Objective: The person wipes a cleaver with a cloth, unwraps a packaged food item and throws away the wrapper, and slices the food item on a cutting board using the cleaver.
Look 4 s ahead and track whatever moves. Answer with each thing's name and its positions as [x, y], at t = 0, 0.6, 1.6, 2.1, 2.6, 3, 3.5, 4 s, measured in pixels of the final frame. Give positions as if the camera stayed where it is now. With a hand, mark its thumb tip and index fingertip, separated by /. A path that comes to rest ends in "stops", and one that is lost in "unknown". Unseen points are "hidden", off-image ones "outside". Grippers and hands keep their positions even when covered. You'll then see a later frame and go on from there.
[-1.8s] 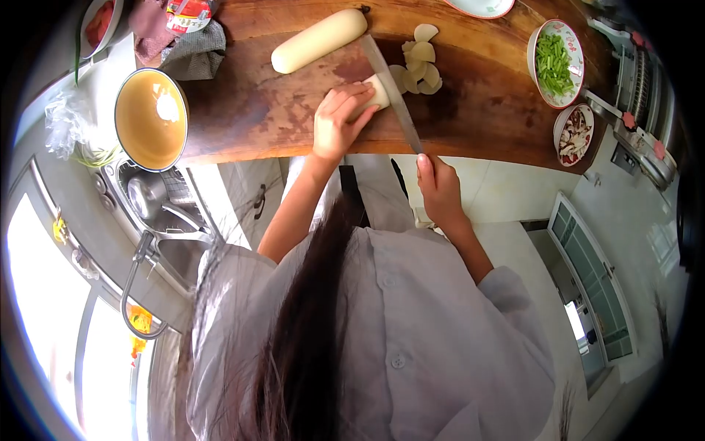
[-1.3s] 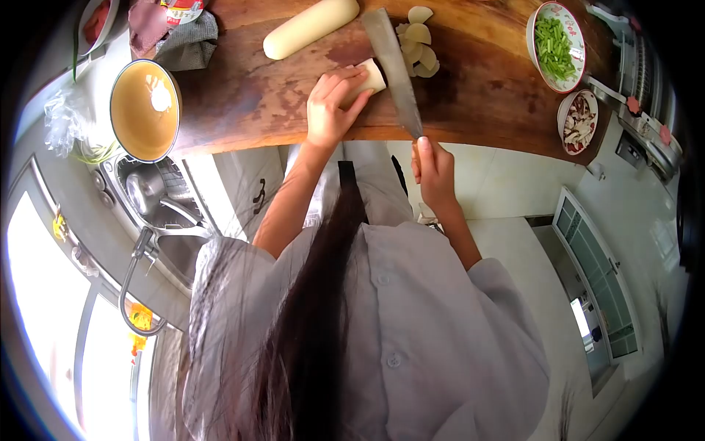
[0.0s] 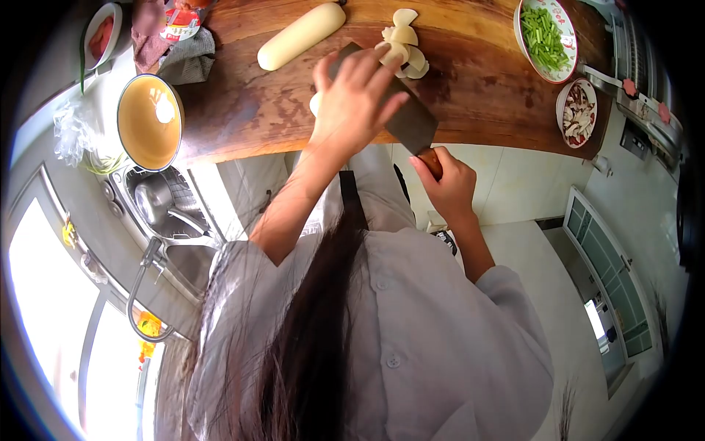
steel cleaver with wooden handle: [403, 115] [388, 79] [382, 87] [387, 73] [392, 75] [386, 72] [385, 76] [387, 86]
short pale rice cake log: [316, 105] [353, 84] stops
left hand: [395, 93]/[392, 62] [356, 97]/[354, 84] [357, 92]/[355, 82] [347, 91]/[343, 84] [354, 94]/[349, 78] [357, 96]/[350, 80] [357, 92]/[352, 77] [359, 93]/[355, 77]
right hand: [413, 159]/[432, 163] [432, 142]/[420, 170] [412, 145]/[418, 169] [417, 138]/[420, 150] [438, 139]/[422, 167] [434, 128]/[422, 159] [429, 131]/[430, 166] [427, 143]/[430, 175]

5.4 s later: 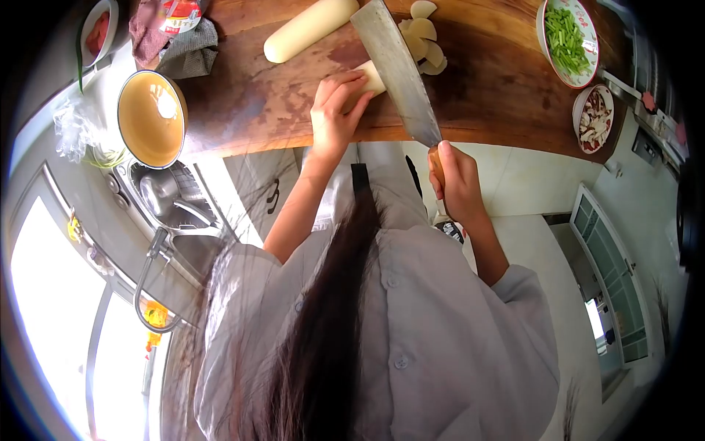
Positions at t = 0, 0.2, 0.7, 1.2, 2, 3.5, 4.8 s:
right hand: [443, 142]/[437, 174] [440, 141]/[436, 173] [440, 142]/[440, 179] [438, 147]/[439, 181] [414, 146]/[425, 159] [430, 144]/[433, 181] [441, 142]/[422, 171]

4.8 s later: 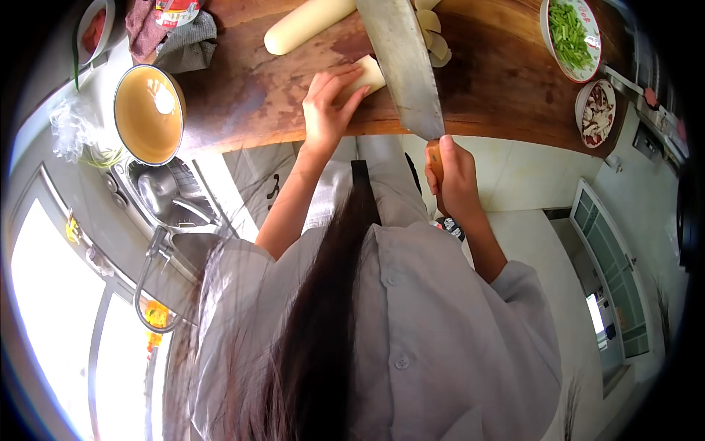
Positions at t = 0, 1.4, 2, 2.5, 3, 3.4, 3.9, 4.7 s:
steel cleaver with wooden handle: [404, 68] [395, 74] [391, 83] [397, 77] [420, 68] [393, 75] [386, 70] [385, 85]
right hand: [448, 134]/[428, 163] [435, 137]/[438, 173] [420, 148]/[426, 174] [424, 144]/[423, 165] [455, 141]/[443, 171] [437, 141]/[431, 174] [423, 143]/[429, 176] [406, 147]/[412, 170]

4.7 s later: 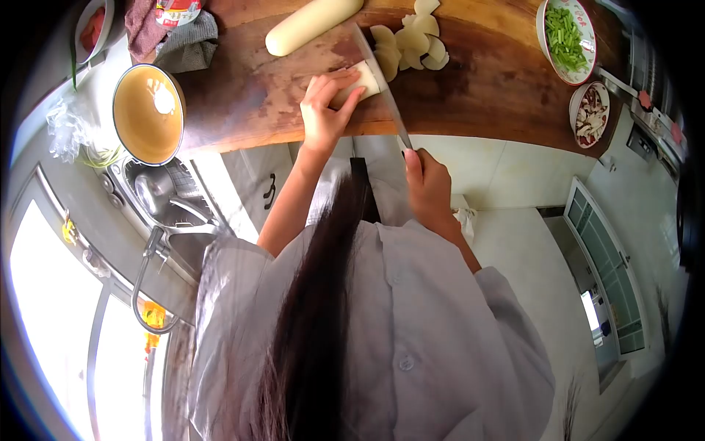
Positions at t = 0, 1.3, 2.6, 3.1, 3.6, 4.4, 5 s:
steel cleaver with wooden handle: [384, 87] [398, 81] [377, 75] [394, 74] [392, 75] [381, 75] [381, 76]
left hand: [359, 88]/[355, 77] [338, 84]/[334, 74] [358, 94]/[355, 80] [357, 94]/[352, 80] [357, 100]/[350, 82] [353, 97]/[348, 83] [353, 95]/[348, 83]
right hand: [404, 148]/[410, 170] [426, 150]/[421, 175] [406, 139]/[412, 169] [425, 139]/[416, 165] [432, 145]/[418, 172] [425, 138]/[418, 170] [420, 139]/[424, 176]

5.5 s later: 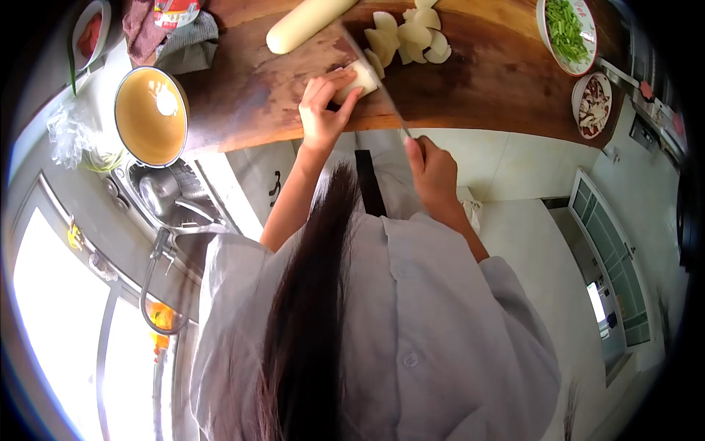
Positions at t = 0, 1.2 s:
right hand: [406, 139]/[414, 159] [431, 139]/[425, 173]

